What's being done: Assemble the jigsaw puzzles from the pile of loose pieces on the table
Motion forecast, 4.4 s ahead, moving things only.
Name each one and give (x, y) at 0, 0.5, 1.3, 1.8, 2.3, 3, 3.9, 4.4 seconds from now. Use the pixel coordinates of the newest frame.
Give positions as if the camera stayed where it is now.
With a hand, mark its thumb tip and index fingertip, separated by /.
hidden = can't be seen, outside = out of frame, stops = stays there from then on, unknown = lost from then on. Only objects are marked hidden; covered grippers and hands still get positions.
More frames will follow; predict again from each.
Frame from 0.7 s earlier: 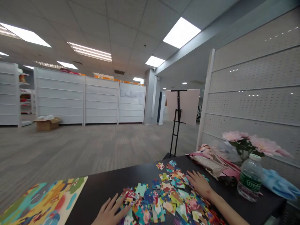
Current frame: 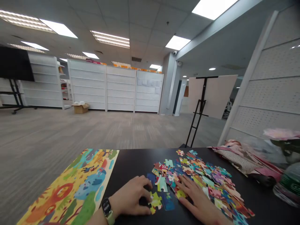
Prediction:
lime green puzzle piece: (155, 202) (141, 193) (137, 187) (140, 193) (143, 191) (147, 203) (149, 201) (149, 201)
mint puzzle piece with red and white edge: (162, 184) (162, 184) (160, 181) (145, 184) (128, 185) (129, 189) (141, 184) (141, 185)
left hand: (152, 217)/(154, 206) (143, 209)/(146, 189) (140, 200)/(139, 183) (143, 181)/(145, 175) (128, 182)/(132, 179) (131, 180)/(122, 184) (140, 187)/(142, 185) (137, 186)/(140, 185)
right hand: (181, 200)/(175, 183) (165, 155)/(162, 158) (160, 178)/(156, 176) (151, 178)/(148, 177) (148, 200)/(144, 187) (153, 213)/(147, 193) outside/(196, 217) (189, 202)/(186, 193)

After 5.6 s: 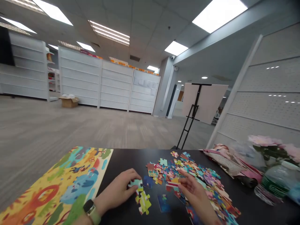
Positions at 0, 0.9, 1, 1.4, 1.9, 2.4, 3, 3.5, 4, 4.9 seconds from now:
red striped barn puzzle piece: (173, 184) (123, 198) (123, 198) (122, 197) (123, 198) (124, 196) (123, 205) (121, 205) (121, 206) (124, 201)
red and yellow barn window puzzle piece: (158, 167) (158, 167) (158, 167) (158, 167) (158, 167) (158, 167) (146, 170) (122, 178) (115, 187) (111, 208)
left hand: (137, 187)/(142, 183) (123, 189)/(119, 185) (122, 186)/(122, 183) (121, 203)/(120, 191) (120, 203)/(120, 191) (118, 201)/(119, 191) (124, 207)/(120, 195) (122, 181)/(125, 171) (113, 182)/(118, 179) (112, 205)/(113, 197)
right hand: (180, 182)/(178, 171) (143, 185)/(136, 180) (143, 184)/(137, 180) (142, 184)/(136, 182) (141, 185)/(135, 184) (146, 176)/(140, 171) (149, 175)/(142, 168) (136, 199)/(133, 195) (133, 210)/(125, 207) (135, 203)/(127, 205)

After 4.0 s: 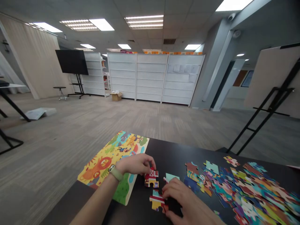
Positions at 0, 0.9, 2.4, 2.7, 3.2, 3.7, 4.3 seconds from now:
mint puzzle piece with red and white edge: (172, 179) (172, 179) (172, 179) (172, 179) (171, 181) (164, 184) (164, 185)
red striped barn puzzle piece: (158, 201) (162, 199) (165, 201) (162, 202) (167, 205) stops
red and yellow barn window puzzle piece: (152, 178) (149, 198) (152, 196) (150, 198) (151, 202) stops
left hand: (150, 173)/(155, 172) (150, 195)/(151, 188) (151, 205)/(155, 185) (150, 204)/(154, 189) (156, 205)/(153, 186) stops
right hand: (172, 213)/(164, 206) (175, 207)/(166, 205) (170, 217)/(162, 205) (170, 203)/(163, 197) (183, 189)/(174, 182) (175, 192)/(168, 192) (174, 191)/(168, 194)

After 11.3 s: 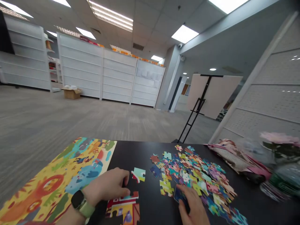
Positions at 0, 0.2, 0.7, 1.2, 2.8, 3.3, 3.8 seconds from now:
brown puzzle piece with blue corner: (155, 159) (155, 159) (155, 159) (155, 160) hidden hidden (131, 159)
left hand: (126, 193)/(124, 188) (127, 189)/(125, 188) (126, 188)/(124, 188) (124, 186)/(125, 186) unknown
right hand: (181, 199)/(176, 186) (175, 207)/(167, 197) (180, 194)/(175, 184) (159, 166)/(155, 159) (170, 164)/(172, 156) (159, 172)/(156, 162) (183, 168)/(176, 163)

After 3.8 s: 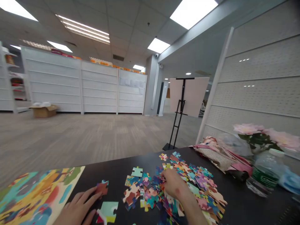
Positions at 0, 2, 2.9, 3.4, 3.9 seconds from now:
left hand: (93, 207)/(102, 193) outside outside outside outside

